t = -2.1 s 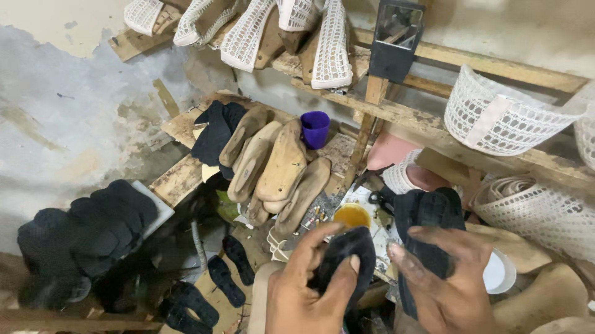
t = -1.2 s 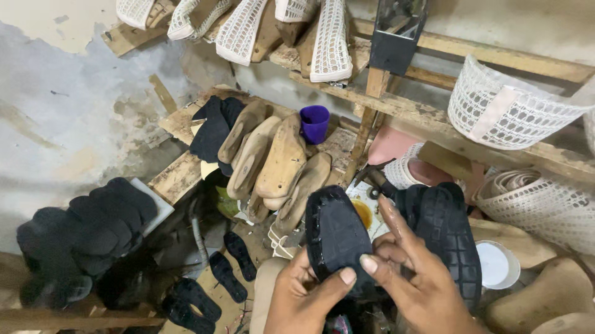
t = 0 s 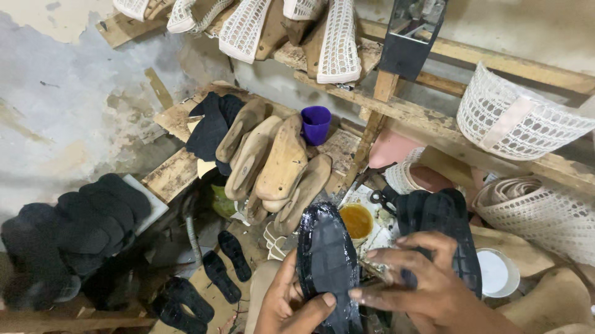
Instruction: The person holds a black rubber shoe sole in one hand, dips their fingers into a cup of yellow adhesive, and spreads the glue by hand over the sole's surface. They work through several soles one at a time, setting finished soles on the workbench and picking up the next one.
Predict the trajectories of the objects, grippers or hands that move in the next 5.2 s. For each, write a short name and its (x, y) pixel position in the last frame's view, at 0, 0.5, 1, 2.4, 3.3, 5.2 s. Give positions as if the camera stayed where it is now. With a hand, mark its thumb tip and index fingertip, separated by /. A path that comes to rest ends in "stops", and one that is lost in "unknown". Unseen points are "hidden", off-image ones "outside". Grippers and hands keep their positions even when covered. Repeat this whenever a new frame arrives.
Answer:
black rubber shoe sole: (329, 274) (353, 290) (350, 293) (338, 289) (320, 281) (212, 294)
left hand: (330, 301)/(320, 242) (343, 317)/(336, 256) (341, 314)/(334, 258) (274, 270)/(335, 246) (259, 269)/(324, 242) (217, 328)/outside
right hand: (387, 283)/(355, 283) (393, 276)/(353, 258) (410, 264)/(396, 230) (384, 287)/(331, 270) (374, 301)/(329, 291) (474, 275)/(501, 239)

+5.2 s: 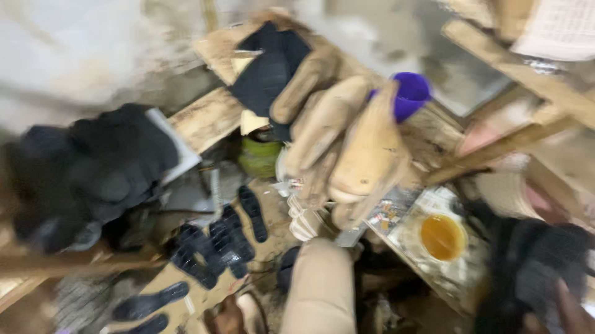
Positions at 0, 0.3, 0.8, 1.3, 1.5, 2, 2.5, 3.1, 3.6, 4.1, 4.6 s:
black rubber shoe sole: (553, 278) (544, 297) (544, 291) (478, 331) (442, 331) (315, 288) (421, 309) (465, 307) (504, 324) (481, 302) (450, 285)
left hand: (230, 286)/(234, 292) (224, 260)/(224, 253) (424, 313)/(420, 292) outside/(435, 327) outside/(419, 314) (322, 297)/(314, 263) (417, 306)/(413, 260) (459, 305)/(446, 258) outside/(463, 248) outside/(439, 227) (487, 319)/(387, 237)
right hand: (533, 307)/(579, 277) (492, 318)/(556, 292) (491, 306)/(584, 272) (505, 327)/(544, 301) outside/(493, 315) (442, 260)/(440, 234) (503, 288)/(477, 257) outside outside/(539, 325) outside outside

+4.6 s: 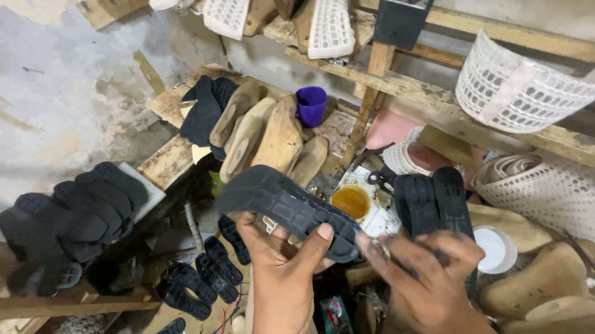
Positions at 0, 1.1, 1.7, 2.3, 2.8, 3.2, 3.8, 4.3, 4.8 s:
black rubber shoe sole: (293, 212) (344, 258) (306, 250) (326, 270) (326, 267) (324, 267) (306, 266) (316, 260) (322, 255)
left hand: (323, 228)/(264, 197) (351, 250)/(335, 210) (318, 264)/(307, 231) (325, 288)/(318, 237) (323, 297)/(321, 240) (322, 294)/(318, 238) (311, 273)/(310, 243) (318, 279)/(313, 240) (324, 277)/(323, 233)
right hand: (370, 273)/(359, 257) (397, 231)/(378, 204) (357, 225)/(360, 188) (371, 242)/(350, 223) (377, 239)/(347, 230) (380, 238)/(350, 233) (360, 234)/(348, 211) (360, 225)/(350, 222) (373, 250)/(341, 239)

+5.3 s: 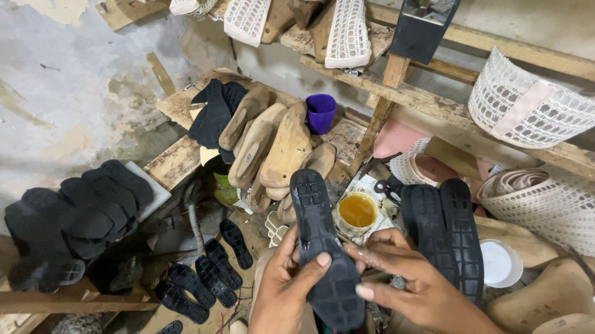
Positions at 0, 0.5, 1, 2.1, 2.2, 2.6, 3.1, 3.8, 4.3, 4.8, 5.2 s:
black rubber shoe sole: (324, 249) (335, 256) (317, 251) (279, 227) (277, 223) (276, 225) (296, 210) (346, 271) (347, 242) (335, 251) (347, 260)
left hand: (330, 267)/(319, 222) (340, 273)/(330, 229) (333, 263)/(318, 221) (311, 242)/(275, 202) (312, 239)/(274, 200) (305, 236)/(265, 205) (294, 223)/(270, 189) (353, 258)/(352, 228) (348, 249)/(343, 214) (336, 255)/(326, 209) (346, 269)/(329, 208)
right hand: (367, 283)/(349, 250) (389, 242)/(359, 233) (381, 266)/(359, 251) (366, 299)/(351, 276) (366, 299)/(348, 273) (362, 292)/(332, 269) (357, 226)/(358, 208) (400, 236)/(376, 233) (378, 260)/(384, 204) (389, 268)/(373, 252) (404, 247)/(375, 236)

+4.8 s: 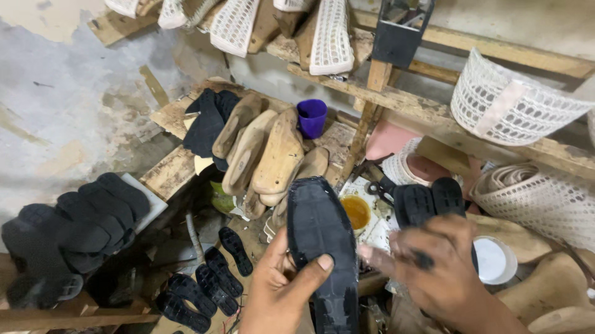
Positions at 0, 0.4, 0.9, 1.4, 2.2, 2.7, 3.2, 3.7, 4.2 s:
black rubber shoe sole: (325, 255) (337, 264) (349, 278) (311, 268) (336, 270) (341, 273) (330, 268) (304, 254) (316, 275)
left hand: (326, 259)/(316, 214) (336, 273)/(319, 213) (347, 293)/(337, 234) (312, 266)/(304, 232) (337, 285)/(327, 226) (336, 281)/(323, 223) (329, 271)/(317, 222) (260, 227)/(295, 211) (267, 250)/(314, 234)
right hand: (379, 270)/(361, 256) (394, 249)/(363, 239) (384, 244)/(351, 234) (365, 228)/(349, 201) (388, 249)/(334, 236) (387, 252)/(332, 247) (389, 259)/(350, 239) (341, 288)/(342, 236) (358, 225)/(360, 214)

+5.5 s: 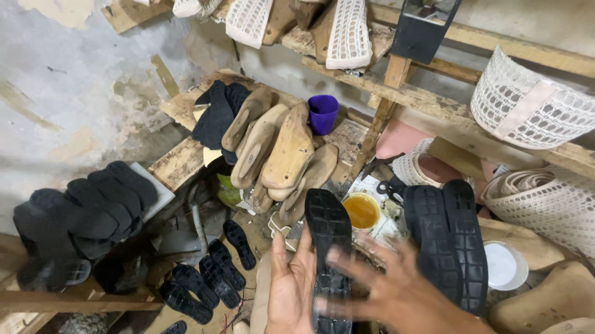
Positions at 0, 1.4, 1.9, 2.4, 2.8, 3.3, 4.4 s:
black rubber shoe sole: (331, 263) (250, 268) (257, 233) stops
black rubber shoe sole: (435, 246) hidden hidden (466, 231) (390, 290) (309, 282) (341, 252)
left hand: (274, 234)/(324, 212) (229, 254)/(235, 253) (241, 273)/(242, 269) (284, 248)/(289, 239) (370, 285)/(393, 282) (315, 280)/(311, 259) (330, 258)/(332, 232)

